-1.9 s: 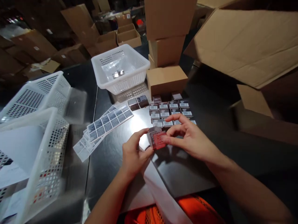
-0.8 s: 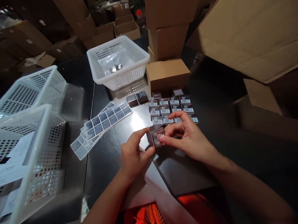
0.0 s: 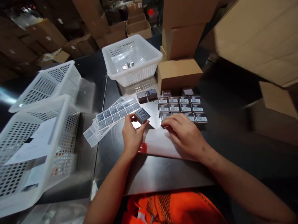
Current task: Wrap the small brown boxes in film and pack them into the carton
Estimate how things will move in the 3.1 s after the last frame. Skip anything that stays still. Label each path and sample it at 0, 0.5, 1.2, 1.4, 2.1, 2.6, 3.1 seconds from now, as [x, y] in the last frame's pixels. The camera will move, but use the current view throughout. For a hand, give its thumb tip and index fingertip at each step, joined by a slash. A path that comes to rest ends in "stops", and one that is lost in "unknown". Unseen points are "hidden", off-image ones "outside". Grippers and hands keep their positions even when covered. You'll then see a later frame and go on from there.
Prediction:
small brown box: [142, 116] [140, 115] [167, 131] [167, 131] [165, 134] stops
white label backing sheet: [165, 144] [178, 143] [183, 158] stops
clear printed label: hidden hidden [179, 115] [173, 125] [168, 133] [168, 134] [165, 134]
left hand: [146, 120]/[135, 115] [145, 119]/[135, 116] [168, 141]/[159, 119] [162, 138]/[163, 125] [164, 141]/[162, 126] [161, 142]/[161, 127] [159, 140]/[160, 126]
right hand: [168, 128]/[162, 128] [148, 144]/[144, 146] [173, 133]/[186, 111] [171, 131]/[180, 117] [171, 128]/[178, 116] [171, 127]/[180, 118] [165, 135]/[177, 115]

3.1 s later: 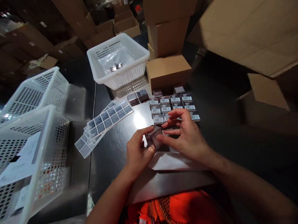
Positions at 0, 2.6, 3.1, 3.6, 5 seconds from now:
sheet of dark square labels: [110, 118] [110, 118] [107, 119] [100, 122] [129, 151]
right hand: [155, 141]/[167, 116] [162, 102]/[160, 96] [121, 120]/[119, 115] [114, 121]/[116, 122] [153, 142]/[154, 140]

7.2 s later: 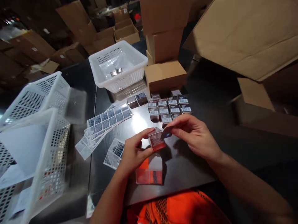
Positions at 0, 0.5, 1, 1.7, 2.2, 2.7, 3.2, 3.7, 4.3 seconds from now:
small brown box: [156, 139] [159, 140] [159, 140] [129, 124] [132, 123] [133, 129] [158, 142] stops
sheet of dark square labels: [134, 163] [134, 163] [134, 163] [132, 158] [128, 157] [137, 163] stops
clear printed label: [166, 133] [161, 141] [161, 141] [129, 123] [132, 122] [133, 127] hidden hidden hidden
clear printed label: hidden hidden hidden hidden hidden [168, 171] [161, 143] stops
left hand: [156, 146]/[152, 130] [158, 147]/[153, 130] [157, 146]/[153, 130] [137, 131]/[125, 122] [136, 129]/[126, 122] [139, 138]/[127, 126] [152, 147]/[152, 133] stops
right hand: [171, 130]/[173, 125] [164, 138]/[168, 118] [162, 138]/[168, 119] [154, 160]/[150, 140] [158, 157]/[146, 156] [182, 171]/[181, 169] [166, 140]/[169, 118] [165, 140]/[168, 120] [165, 142]/[168, 120]

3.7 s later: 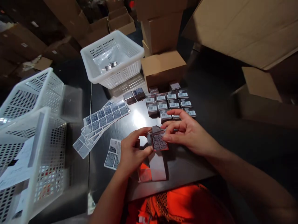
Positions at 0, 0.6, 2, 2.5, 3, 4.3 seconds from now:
small brown box: [157, 139] [158, 139] outside outside hidden hidden
sheet of dark square labels: [136, 162] [136, 162] [136, 162] [136, 162] [136, 162] [139, 152]
right hand: [163, 137]/[166, 115] [163, 139]/[167, 116] outside outside outside [152, 138]/[150, 135]

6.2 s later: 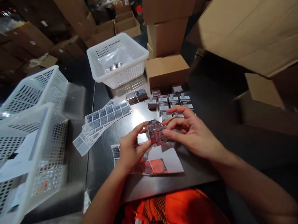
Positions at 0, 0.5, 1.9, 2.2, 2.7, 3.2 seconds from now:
small brown box: [156, 132] [156, 132] [136, 120] [134, 119] [135, 120] [153, 136]
sheet of dark square labels: [147, 161] [147, 161] [137, 157] [136, 155] [148, 151] [148, 151]
clear printed label: [160, 134] [158, 134] [136, 119] [134, 119] [135, 119] hidden
clear printed label: [158, 166] [158, 166] [151, 154] [153, 160] [160, 176] [163, 137]
left hand: [151, 139]/[146, 124] [152, 139]/[147, 124] [141, 127]/[127, 118] [139, 127]/[124, 117] [141, 127]/[129, 118] [155, 143]/[149, 126]
right hand: [163, 131]/[168, 115] [160, 132]/[170, 114] [151, 152]/[147, 141] [151, 150]/[147, 141] [167, 164]/[165, 166] [166, 132]/[168, 112]

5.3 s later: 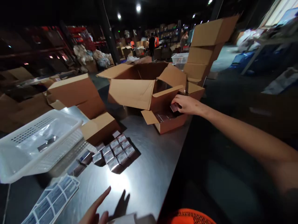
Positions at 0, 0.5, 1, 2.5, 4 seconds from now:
small brown box: [113, 165] [113, 165] [113, 165] [113, 165] [105, 188]
sheet of dark square labels: [125, 220] [125, 220] [125, 220] outside outside

